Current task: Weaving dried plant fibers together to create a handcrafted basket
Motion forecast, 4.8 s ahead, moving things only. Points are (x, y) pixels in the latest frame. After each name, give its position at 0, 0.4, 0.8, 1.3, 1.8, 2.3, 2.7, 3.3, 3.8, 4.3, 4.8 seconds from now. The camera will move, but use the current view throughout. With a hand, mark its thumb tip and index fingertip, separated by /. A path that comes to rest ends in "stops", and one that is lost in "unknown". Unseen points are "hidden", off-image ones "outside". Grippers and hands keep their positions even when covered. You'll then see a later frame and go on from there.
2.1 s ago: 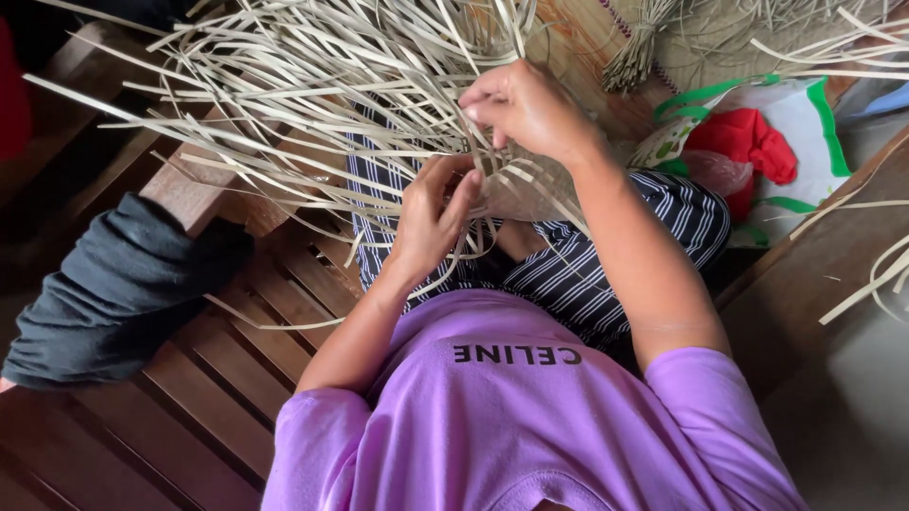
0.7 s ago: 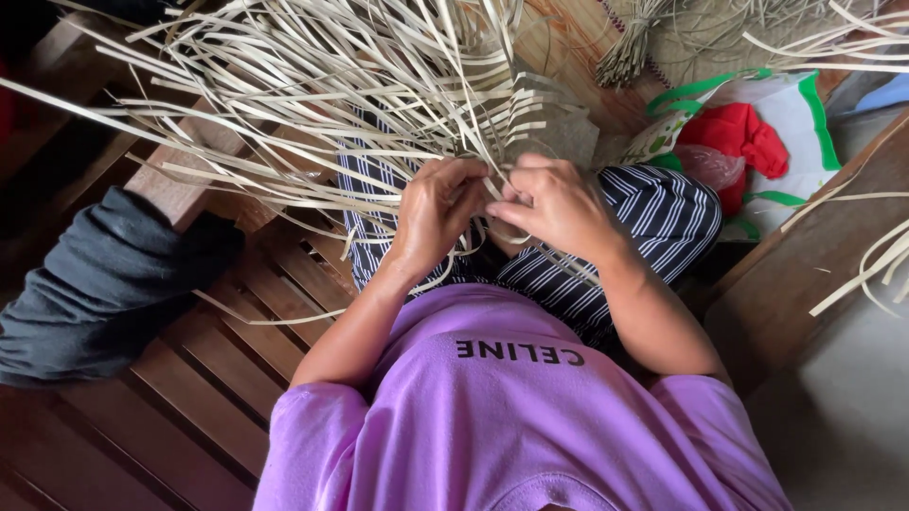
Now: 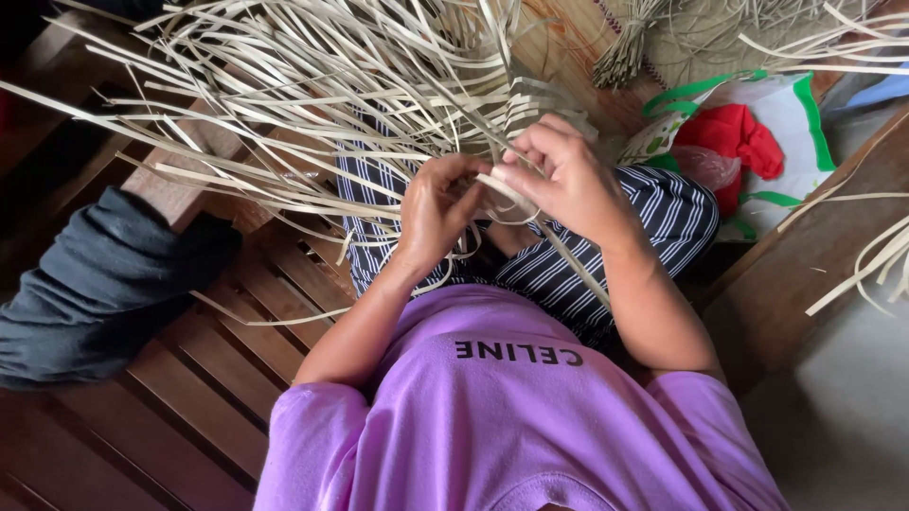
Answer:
partly woven basket with long loose fiber strands: (483, 116) (483, 117) (484, 116) (486, 116) (492, 116) (499, 131) (497, 122) (499, 122) (484, 115) stops
left hand: (491, 186)/(491, 171) (488, 186)/(491, 178) (496, 189)/(488, 165) (483, 166)/(491, 165) (497, 174)/(481, 167) outside/(392, 28) outside (470, 186)/(468, 186) (483, 172)/(467, 184) (491, 183)/(498, 167) (468, 175)/(469, 173)
right hand: (500, 175)/(515, 168) (493, 154)/(502, 143) (503, 162)/(509, 162) (479, 219)/(502, 205) (502, 218)/(505, 203) (534, 275)/(536, 269) (609, 274)/(573, 275) (533, 205)/(523, 198) (500, 125)/(506, 135) (488, 128)/(490, 136) (504, 162)/(500, 162)

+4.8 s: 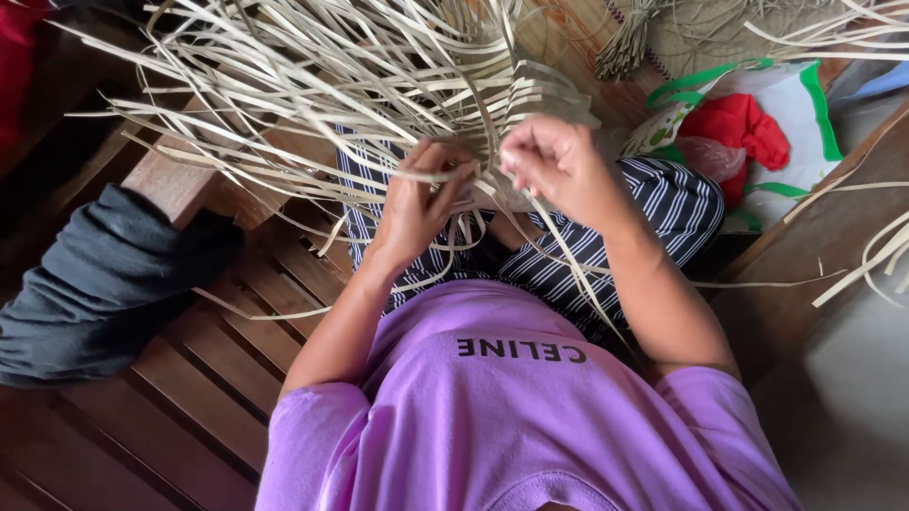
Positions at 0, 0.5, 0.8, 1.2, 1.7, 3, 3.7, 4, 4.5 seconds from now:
partly woven basket with long loose fiber strands: (486, 111) (492, 110) (494, 110) (493, 110) (495, 112) (496, 110) (478, 81) (489, 67) (492, 70)
left hand: (468, 170)/(469, 168) (493, 195)/(489, 167) (495, 182)/(501, 169) (494, 197)/(493, 168) (498, 171)/(502, 165) (506, 174)/(500, 161) outside outside (499, 163)/(494, 141)
right hand: (504, 157)/(500, 157) (499, 214)/(487, 196) (506, 188)/(511, 164) (496, 213)/(500, 189) (507, 184)/(519, 178) (506, 185)/(505, 180) (544, 276)/(558, 298) (623, 267)/(598, 281) (678, 329)/(679, 343)

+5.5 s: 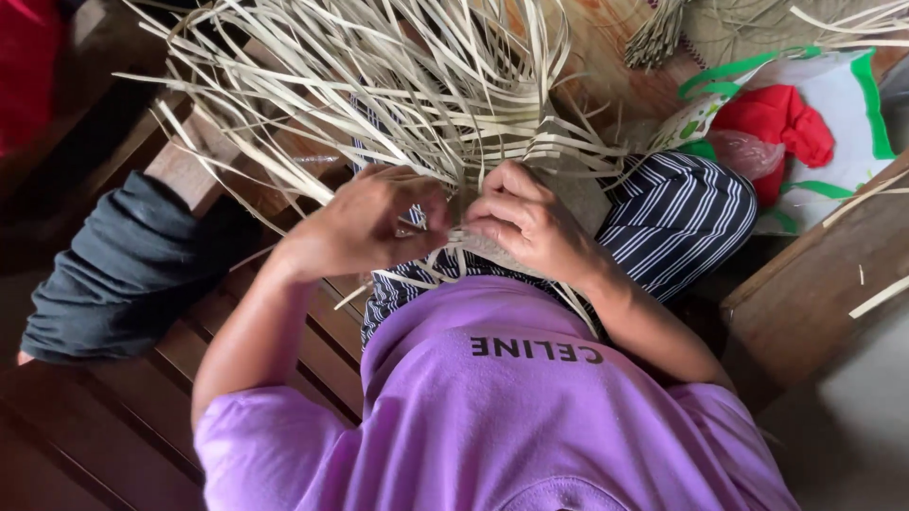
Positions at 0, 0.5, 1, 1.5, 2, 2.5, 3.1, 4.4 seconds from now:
partly woven basket with long loose fiber strands: (497, 149) (497, 157) (487, 161) (485, 163) (486, 164) (482, 168) (490, 171) (499, 177)
left hand: (444, 245)/(441, 232) (364, 162)/(316, 191) (481, 218)/(465, 217) (451, 213)/(443, 207) (440, 223)/(446, 216) (441, 233)/(451, 228) (472, 240)/(482, 237) (500, 250)/(481, 190)
right hand: (467, 223)/(471, 221) (486, 194)/(490, 199) (485, 185)/(487, 188) (485, 192)/(482, 182) (487, 221)/(480, 204) (494, 237)/(472, 204) (471, 208)/(501, 216) (730, 72)/(843, 35)

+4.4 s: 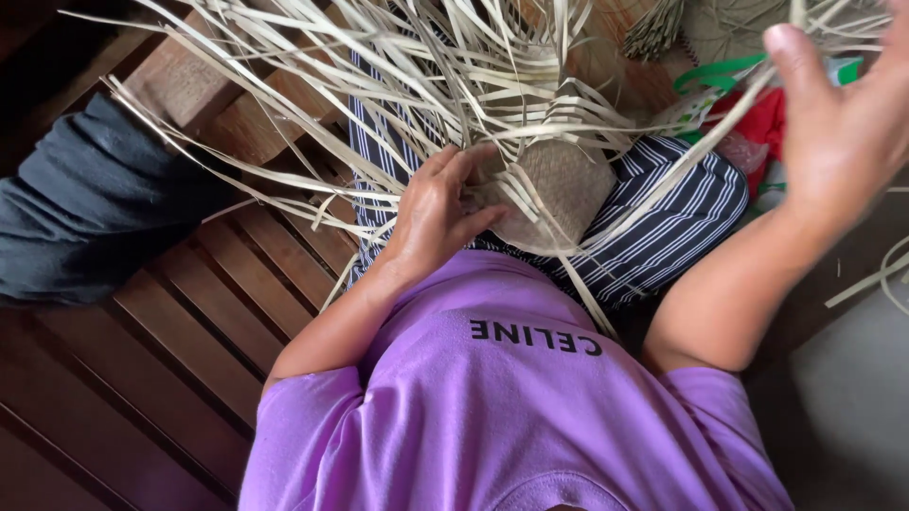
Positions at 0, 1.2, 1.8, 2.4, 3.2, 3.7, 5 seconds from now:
partly woven basket with long loose fiber strands: (511, 135) (504, 121) (500, 127) (509, 126) (507, 125) (504, 122) (505, 115)
left hand: (507, 212)/(492, 147) (482, 193)/(490, 188) (131, 77)/(78, 35) (462, 185)/(472, 185) (487, 204)/(488, 162) (478, 164)/(477, 169) (241, 133)/(205, 93)
right hand: (757, 43)/(878, 8) (484, 159)/(485, 163) (482, 195)/(457, 192) (499, 274)/(517, 270) (512, 191)/(518, 177) (484, 174)/(490, 171) (517, 160)/(507, 115)

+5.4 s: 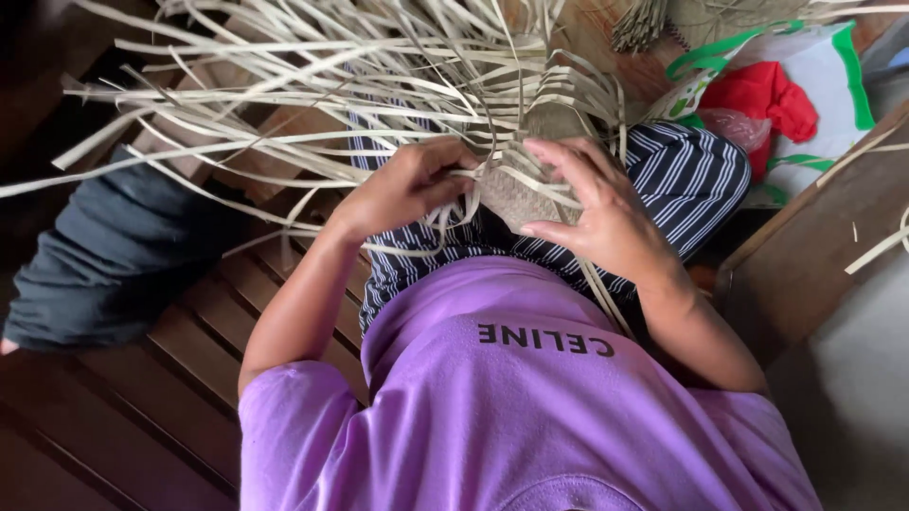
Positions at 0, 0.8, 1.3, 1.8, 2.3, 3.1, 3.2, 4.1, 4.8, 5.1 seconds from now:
partly woven basket with long loose fiber strands: (504, 125) (518, 30) (507, 54) (513, 59) (511, 99) (489, 112) (494, 117) (394, 170) (344, 180) (380, 164)
left hand: (471, 190)/(478, 183) (496, 106)/(494, 104) (466, 121)/(467, 127) (486, 151)/(482, 144) (501, 150)/(492, 152) (342, 177)/(333, 182) (292, 203)/(296, 234) (149, 193)/(106, 183) (347, 281)/(328, 263) (416, 256)/(398, 260)
right hand: (523, 225)/(529, 141) (683, 176)/(686, 115) (546, 142)/(543, 83) (589, 113)/(587, 58) (582, 78)/(573, 68) (586, 72)/(571, 99) (587, 66)/(570, 101) (466, 93)/(443, 90) (456, 130)/(443, 118) (501, 124)/(491, 108)

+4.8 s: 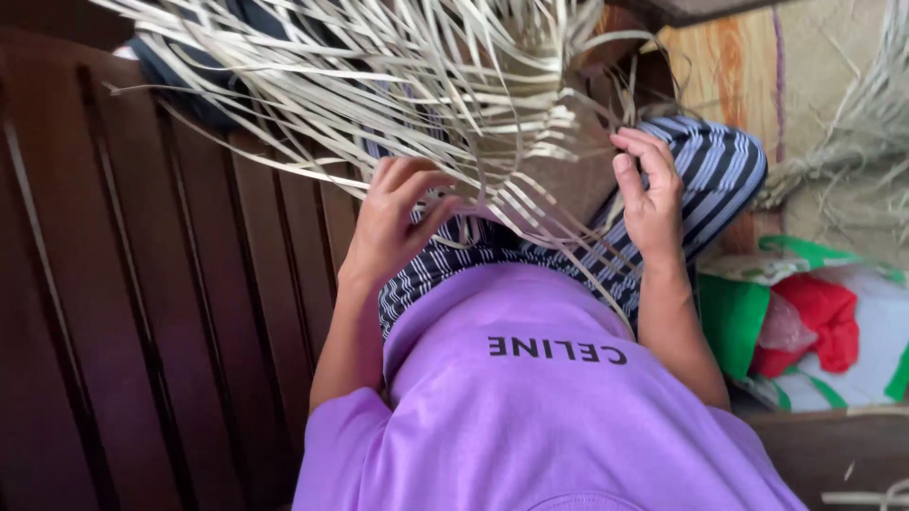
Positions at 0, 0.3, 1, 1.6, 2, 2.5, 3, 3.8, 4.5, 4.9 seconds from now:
partly woven basket with long loose fiber strands: (511, 128) (547, 137) (560, 152) (642, 151) (634, 133) (644, 119) (643, 126) (619, 144) (646, 119) (681, 130)
left hand: (457, 207)/(454, 182) (529, 228)/(512, 221) (534, 199)/(535, 187) (584, 202)/(575, 195) (566, 181)/(570, 172) (587, 182)/(584, 189) (588, 191)/(591, 187) (564, 217)/(559, 214) (604, 180)/(601, 176) (629, 165)/(618, 157)
right hand: (622, 155)/(616, 140) (656, 177)/(655, 160) (668, 154)/(663, 145) (758, 200)/(759, 183) (707, 189)/(718, 171) (643, 148)/(632, 149) (613, 187)/(636, 183) (592, 206)/(587, 202) (608, 176)/(616, 186) outside

